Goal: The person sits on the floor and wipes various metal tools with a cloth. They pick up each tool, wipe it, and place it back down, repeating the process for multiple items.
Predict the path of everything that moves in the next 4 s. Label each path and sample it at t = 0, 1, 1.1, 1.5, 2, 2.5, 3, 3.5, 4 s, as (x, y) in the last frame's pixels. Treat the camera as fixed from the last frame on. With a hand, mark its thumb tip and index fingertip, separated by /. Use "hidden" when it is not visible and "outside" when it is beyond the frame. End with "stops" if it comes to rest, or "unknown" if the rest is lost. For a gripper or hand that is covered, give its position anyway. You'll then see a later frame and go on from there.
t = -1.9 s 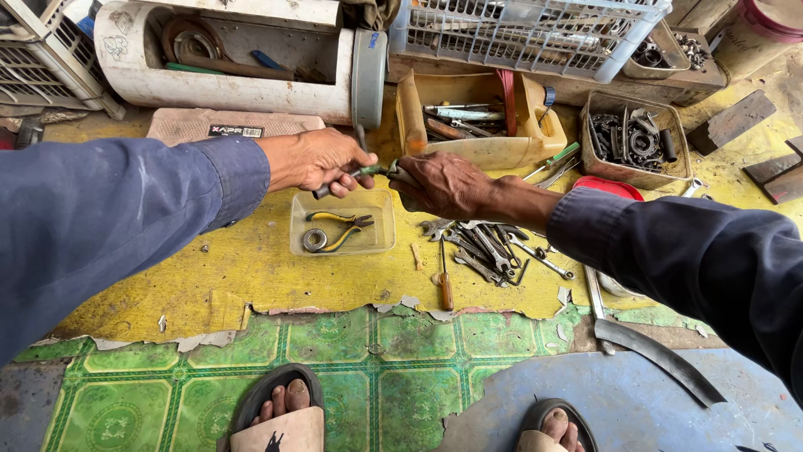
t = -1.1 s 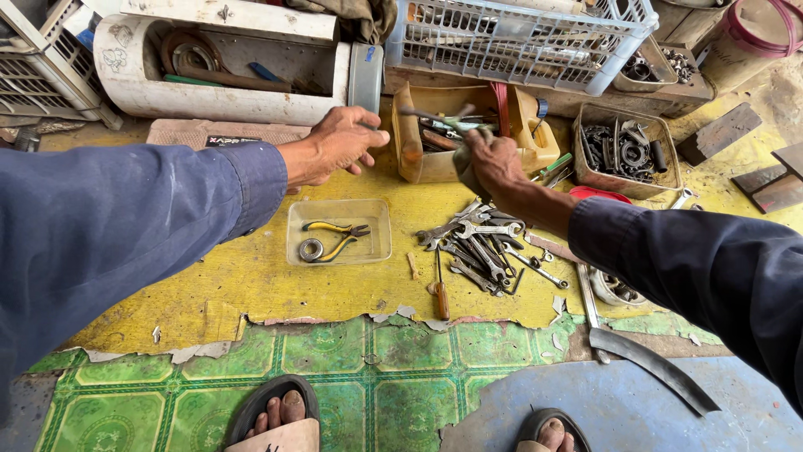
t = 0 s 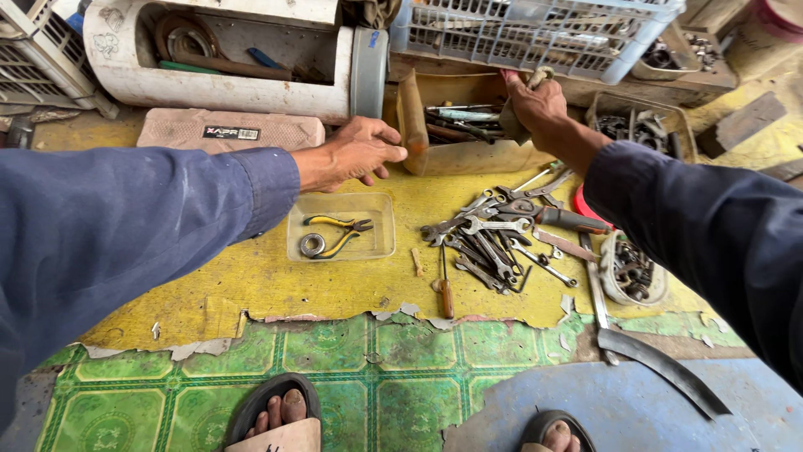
olive-green cloth rag: (516, 116) (493, 91) (491, 88) (482, 78) (465, 89) (461, 107) (472, 112) (457, 75) (484, 70)
red utility knife: (509, 80) (504, 76) (504, 76) (473, 61) (476, 104) (426, 72) (413, 119) (429, 115) (454, 94)
left hand: (403, 152)/(397, 140) (423, 169)/(428, 163) (414, 160)/(451, 145) (411, 168)/(442, 143) (448, 38)/(442, 66) (416, 38)/(414, 57) (424, 105)/(423, 130) (445, 94)/(449, 78) (453, 97)/(446, 95)
right hand: (515, 81)/(520, 106) (505, 105)/(520, 87) (504, 105)/(519, 91) (476, 85)/(491, 73) (446, 77)/(459, 95) (444, 100)/(451, 114) (466, 119)/(465, 104) (475, 41)/(445, 73) (518, 22)/(479, 63)

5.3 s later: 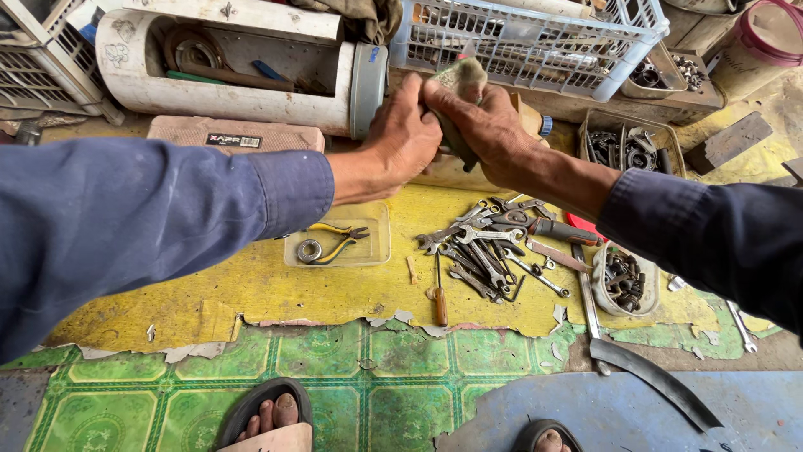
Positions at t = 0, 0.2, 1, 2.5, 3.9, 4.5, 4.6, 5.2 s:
olive-green cloth rag: (459, 100) (456, 102) (462, 114) (417, 121) (445, 154) (441, 131) (439, 136) (412, 154)
red utility knife: (449, 100) (442, 96) (440, 85) (380, 110) (398, 108) (401, 128) (408, 140) (405, 158)
left hand: (438, 114)/(434, 104) (445, 114)/(439, 103) (448, 94)/(438, 93) (408, 109)/(422, 127) (404, 84)/(397, 100) (409, 105)/(417, 115) (414, 109)/(424, 130) (393, 99)/(424, 122)
right hand: (443, 82)/(439, 103) (442, 74)/(436, 102) (457, 65)/(437, 97) (422, 130)/(431, 143) (437, 105)/(420, 130) (439, 95)/(423, 129) (427, 94)/(416, 122) (403, 124)/(403, 120)

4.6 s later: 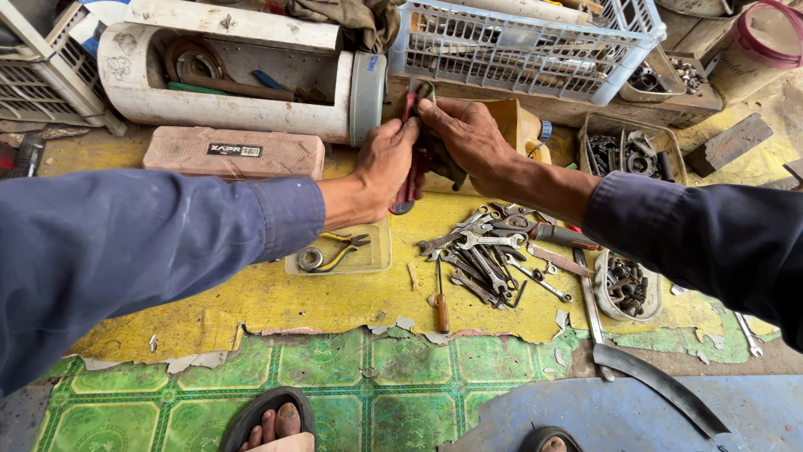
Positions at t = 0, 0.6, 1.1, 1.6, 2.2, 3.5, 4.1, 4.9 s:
olive-green cloth rag: (438, 144) (412, 162) (381, 172) (420, 210) (441, 162) (453, 156) (452, 169) (440, 168)
red utility knife: (408, 148) (405, 165) (367, 140) (385, 152) (393, 166) (414, 158) (405, 147) (401, 143)
left hand: (413, 117)/(423, 138) (392, 108)/(423, 130) (376, 137)/(391, 148) (380, 134)/(388, 137) (396, 127)/(407, 142) (420, 165)/(426, 166) (406, 150)/(420, 158) (407, 148)/(419, 154)
right hand: (426, 103)/(416, 130) (402, 133)/(403, 129) (383, 202)/(392, 201) (390, 180)/(390, 197) (423, 124)/(419, 152) (432, 124)/(435, 141) (440, 134)/(433, 151) (422, 139)/(413, 147)

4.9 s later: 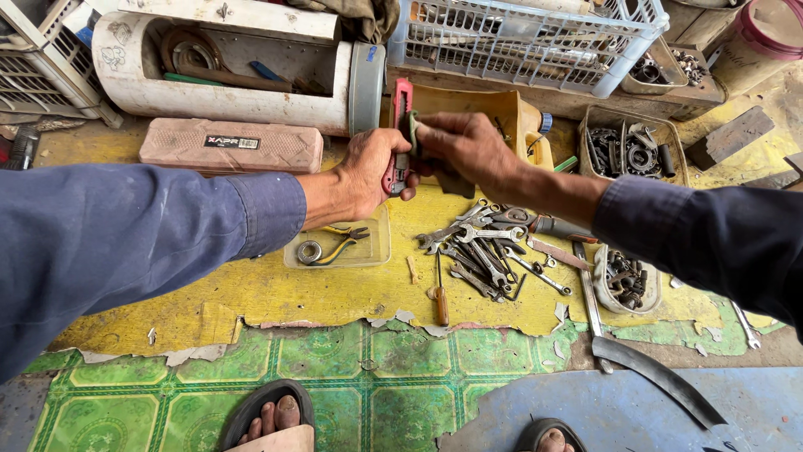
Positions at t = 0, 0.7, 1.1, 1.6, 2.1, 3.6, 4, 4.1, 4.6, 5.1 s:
olive-green cloth rag: (439, 161) (455, 151) (460, 152) (455, 154) (448, 151) (460, 154) (447, 167) (449, 172) (436, 177) (442, 199)
red utility knife: (400, 136) (420, 132) (428, 130) (421, 135) (424, 147) (432, 166) (424, 169) (427, 188) (360, 179) (348, 217)
left hand: (407, 141)/(418, 146) (424, 151)/(431, 171) (423, 147)/(424, 157) (410, 126)/(417, 159) (424, 146)/(424, 172) (436, 168)/(433, 192) (430, 171)/(430, 194) (439, 190)/(434, 209) (371, 178)/(376, 180) (341, 214)/(359, 218)
right hand: (422, 131)/(412, 139) (433, 111)/(427, 129) (440, 109)/(441, 131) (433, 114)/(439, 132) (435, 109)/(432, 124) (459, 106)/(450, 128) (426, 150)/(423, 160) (421, 157)/(423, 174) (417, 149)/(428, 186) (415, 180)/(435, 211)

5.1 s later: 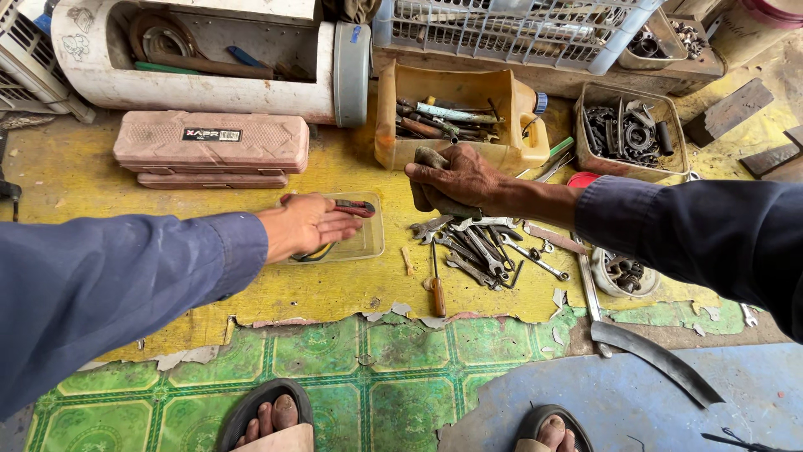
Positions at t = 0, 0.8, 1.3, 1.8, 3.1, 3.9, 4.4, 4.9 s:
olive-green cloth rag: (434, 188) (484, 138) (491, 130) (461, 103) hidden hidden hidden hidden
red utility knife: (339, 207) (449, 98) (460, 134) hidden hidden hidden hidden hidden
left hand: (331, 205)/(350, 208) (414, 117)/(414, 130) (395, 160)/(393, 164) (456, 62)/(476, 106) unknown
right hand: (405, 169)/(428, 201) (480, 100)/(466, 108) (487, 87)/(481, 108) (463, 32)/(450, 88) unknown

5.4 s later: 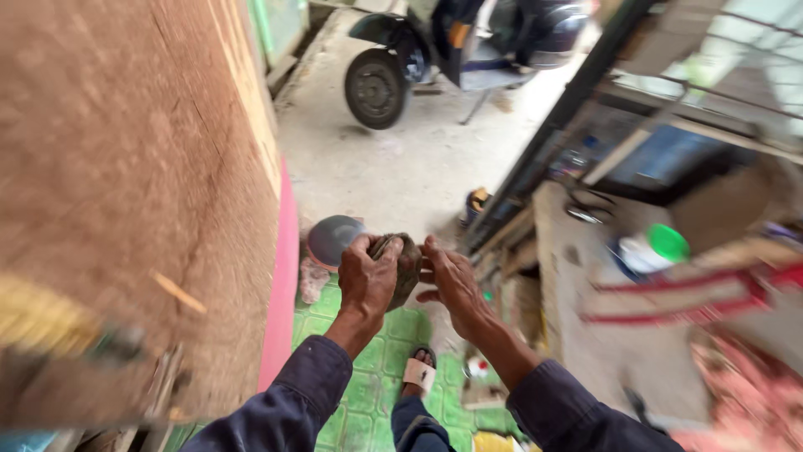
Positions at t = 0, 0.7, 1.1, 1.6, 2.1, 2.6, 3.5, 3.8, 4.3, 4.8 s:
olive-green cloth rag: (397, 266) (353, 207) (329, 234) (320, 246) (329, 247) (353, 233) (574, 187) (739, 384) hidden hidden
low stool with round black seat: (336, 240) (336, 240) (336, 240) (342, 244) (349, 244) (375, 238) (532, 242) (607, 401) outside hidden
left hand: (398, 239)/(389, 247) (348, 192)/(342, 200) (324, 220)/(318, 224) (313, 236)/(312, 238) (324, 234)/(318, 236) (350, 221)/(345, 224) (591, 170)/(579, 176) (773, 382)/(744, 374) unknown
right hand: (432, 241)/(411, 256) (398, 212)/(400, 225) (372, 231)/(377, 238) (362, 232)/(367, 237) (362, 234)/(362, 240) (389, 229)/(391, 231) (572, 243)/(577, 240) (669, 447)/(673, 437) outside unknown

